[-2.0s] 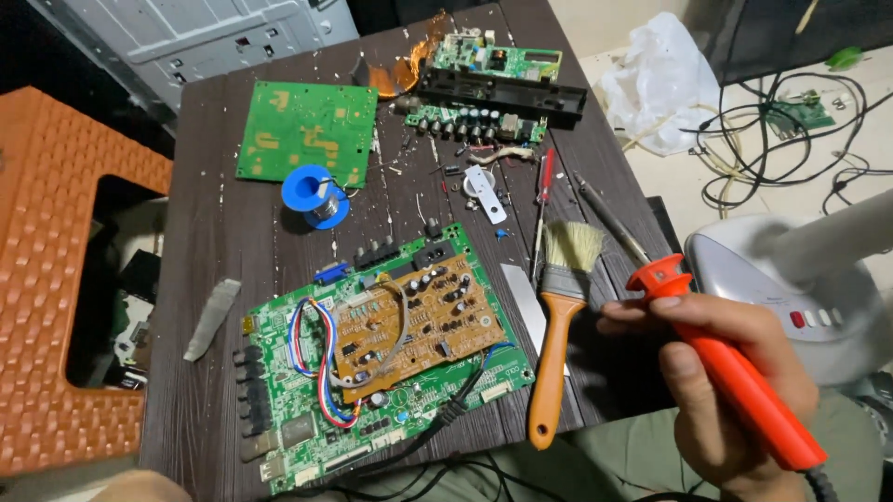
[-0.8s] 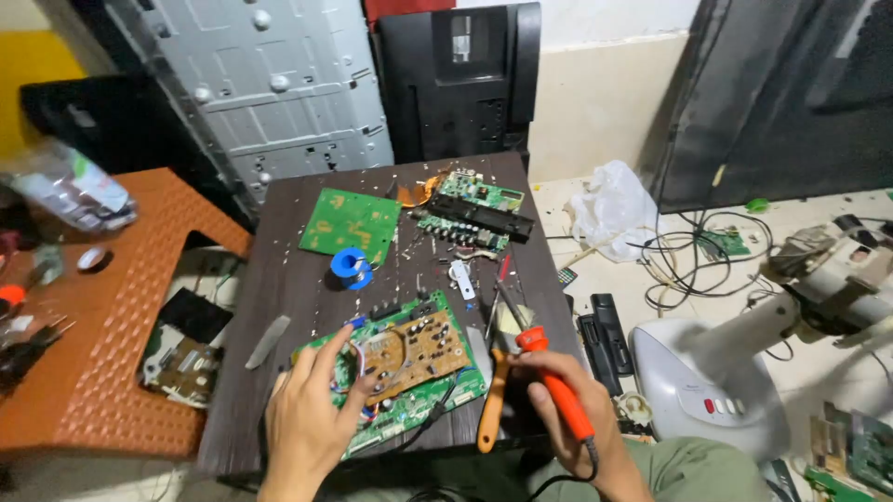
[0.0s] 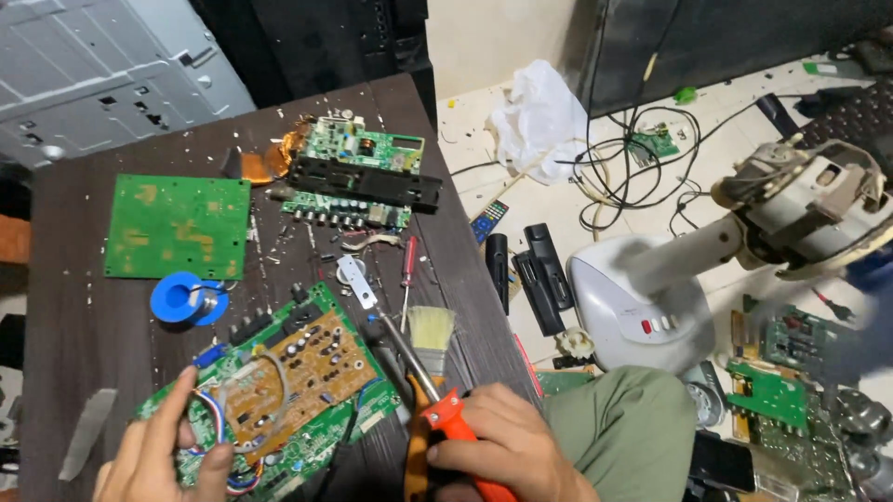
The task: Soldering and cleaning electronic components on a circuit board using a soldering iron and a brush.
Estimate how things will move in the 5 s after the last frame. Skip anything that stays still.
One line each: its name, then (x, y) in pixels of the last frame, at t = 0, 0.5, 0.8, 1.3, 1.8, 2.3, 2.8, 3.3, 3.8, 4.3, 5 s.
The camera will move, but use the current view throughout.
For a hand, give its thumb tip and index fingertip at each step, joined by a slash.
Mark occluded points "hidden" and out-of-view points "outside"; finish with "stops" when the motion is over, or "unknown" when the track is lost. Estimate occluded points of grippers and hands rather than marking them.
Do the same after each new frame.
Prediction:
red-handled soldering iron: (458, 432) (461, 438) (466, 444) (541, 331) (367, 172) (397, 160) (408, 157) (418, 155) (412, 146) (381, 157) (297, 180)
small square green circuit board: (179, 227) (179, 227) (179, 227) (179, 227) (179, 227) (179, 227) (179, 227) (179, 227) (167, 246) (158, 242) (177, 248)
orange flexible ribbon cable: (268, 160) (268, 160) (268, 160) (268, 160) (275, 149) (248, 158) (210, 176) stops
left hand: (229, 426)/(189, 363) (218, 419)/(184, 368) (230, 430)/(194, 373) (204, 265)/(207, 259) (272, 180)/(274, 140) (231, 182)/(231, 140) (170, 212)/(152, 171) (210, 246)/(181, 201) (165, 216)/(131, 193) (146, 200)/(117, 200) (156, 203)/(134, 203)
right hand: (438, 489)/(432, 448) (441, 484)/(430, 446) (443, 489)/(433, 450) (517, 335)/(522, 309) (344, 171)/(338, 151) (372, 157)/(369, 136) (386, 150)/(384, 131) (395, 148)/(394, 130) (384, 147)/(390, 126) (360, 162)/(357, 139) (276, 153)/(276, 169)

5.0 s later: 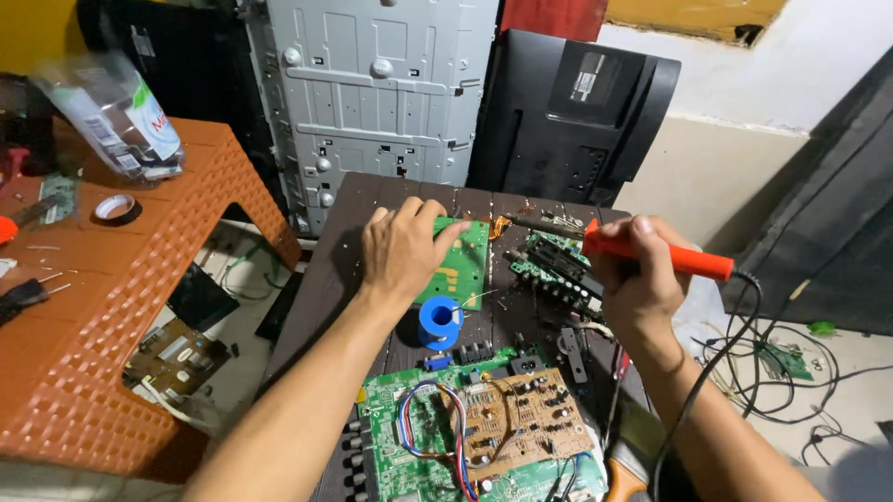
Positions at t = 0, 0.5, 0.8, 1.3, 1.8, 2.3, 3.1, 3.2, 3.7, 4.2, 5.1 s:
red-handled soldering iron: (635, 248) (600, 274) (593, 274) (587, 277) (588, 282) (587, 284) (589, 286) (590, 284) (591, 288) (590, 288) (628, 273)
right hand: (640, 223)/(612, 234) (607, 249)/(581, 268) (604, 252)/(573, 270) (597, 257)/(569, 275) (589, 261)/(567, 282) (589, 263)/(573, 288) (592, 265)/(576, 289) (591, 265)/(576, 289) (592, 266)/(577, 292) (592, 266)/(577, 293) (638, 253)/(612, 267)

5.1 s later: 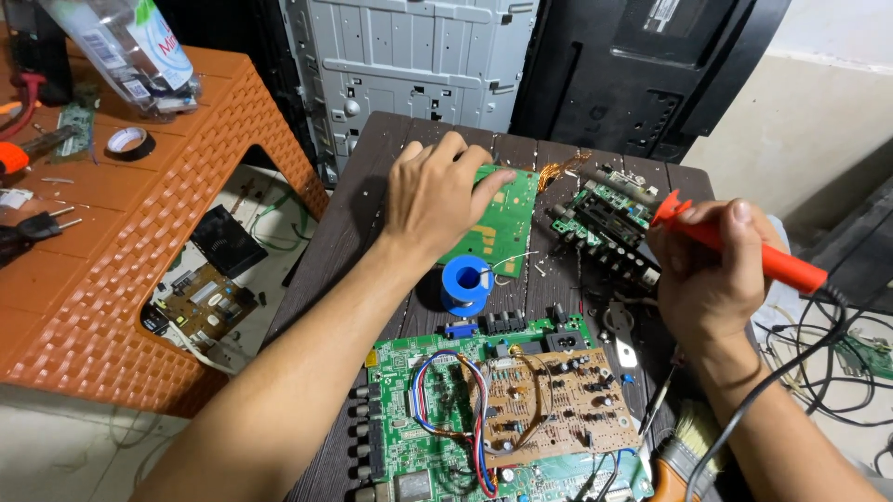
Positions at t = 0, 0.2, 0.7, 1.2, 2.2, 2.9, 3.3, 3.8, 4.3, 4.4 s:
red-handled soldering iron: (712, 234) (711, 212) (624, 219) (624, 224) (653, 219) (647, 210) (654, 213) (682, 208) (671, 210) (668, 210)
small square green circuit board: (490, 223) (499, 224) (517, 220) (517, 225) (527, 230) (530, 233) (502, 246) (504, 246) (501, 283) (495, 286)
left hand: (517, 175)/(482, 164) (527, 175)/(489, 164) (538, 180)/(508, 165) (522, 189)/(502, 177) (543, 200)/(529, 171) (573, 218)/(554, 183) (573, 210)/(567, 219) (543, 187)/(543, 228) (570, 202)/(583, 214) (575, 231)/(575, 225)
right hand: (729, 209)/(689, 227) (673, 207)/(698, 190) (555, 251)/(605, 210) (554, 258)/(609, 221) (579, 252)/(647, 210) (585, 239)/(642, 196) (591, 240)/(644, 196) (611, 235)/(671, 198) (596, 236)/(659, 194) (586, 245)/(653, 196)

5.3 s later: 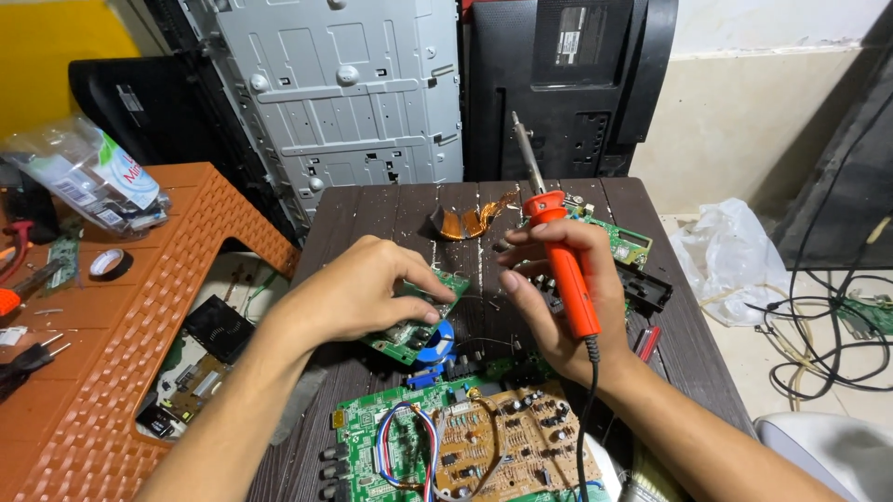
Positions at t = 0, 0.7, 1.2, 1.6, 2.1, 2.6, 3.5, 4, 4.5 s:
red-handled soldering iron: (557, 240) (584, 287) (545, 316) (542, 317) (544, 316) (547, 320) (549, 321) (589, 303) (567, 306)
small square green circuit board: (416, 318) (419, 243) (426, 245) (429, 245) (431, 245) (433, 244) (434, 245) (460, 265) (446, 246)
left hand: (437, 318)/(452, 301) (402, 197)/(409, 183) (410, 206)/(421, 194) (413, 207)/(429, 196) (414, 207)/(426, 194) (416, 207)/(427, 194) (417, 207)/(433, 197) (432, 242)/(437, 211) (418, 211)/(426, 196)
right hand: (507, 273)/(539, 230) (583, 295)/(558, 305) (526, 328)/(511, 334) (522, 333)/(509, 337) (524, 332)/(511, 336) (525, 333)/(512, 336) (526, 335)/(515, 338) (580, 322)/(550, 320) (551, 316)/(535, 325)

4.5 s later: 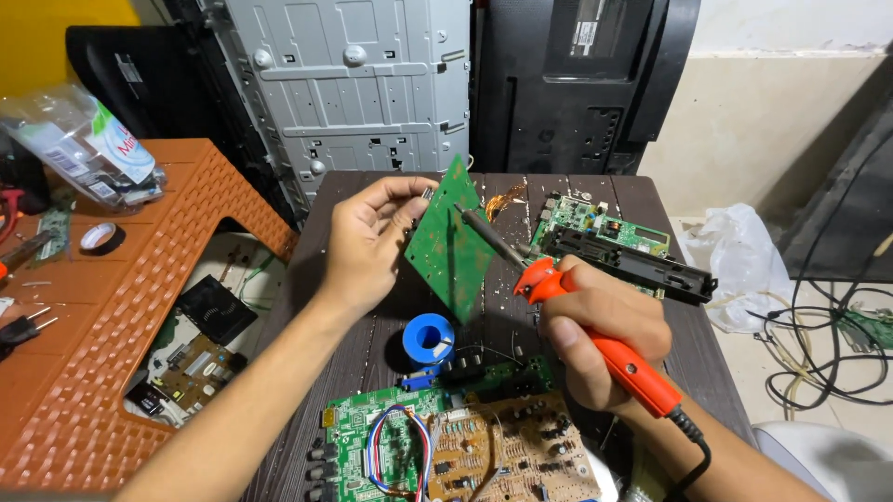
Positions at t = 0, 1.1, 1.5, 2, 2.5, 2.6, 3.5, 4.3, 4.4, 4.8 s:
red-handled soldering iron: (579, 314) (579, 329) (581, 329) stops
left hand: (424, 202)/(433, 187) (439, 201)/(454, 195) stops
right hand: (562, 324)/(543, 330) (563, 338)/(545, 340) stops

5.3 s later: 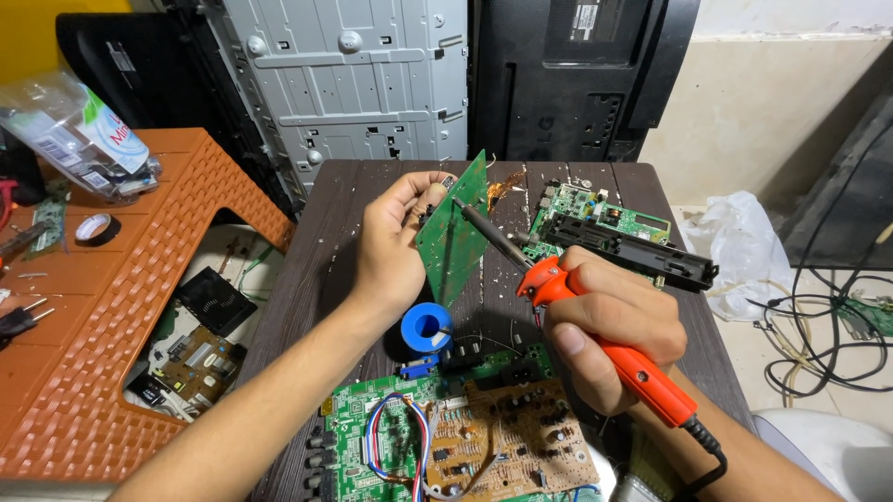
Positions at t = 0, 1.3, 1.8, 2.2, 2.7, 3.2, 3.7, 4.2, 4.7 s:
red-handled soldering iron: (585, 318) (587, 307) (589, 307) (597, 303) (666, 214) (661, 212) (656, 220) (649, 223) (618, 267)
small square green circuit board: (452, 230) (454, 232) (455, 232) (455, 232) (482, 238) (423, 218) (445, 243) (432, 272) (429, 270)
left hand: (440, 191)/(457, 188) (442, 191)/(457, 187) (442, 192)/(457, 189) (444, 192)/(459, 190) (453, 196)/(459, 237) (385, 136)/(395, 199) (498, 241)/(454, 257) (427, 283)/(427, 266) (430, 236)/(435, 231)
right hand: (567, 328)/(547, 332) (570, 315)/(552, 320) (568, 314)/(553, 319) (581, 311)/(563, 317) (643, 222)/(640, 208) (639, 219)/(636, 209) (631, 225)/(629, 210) (625, 227)/(619, 214) (607, 244)/(580, 264)

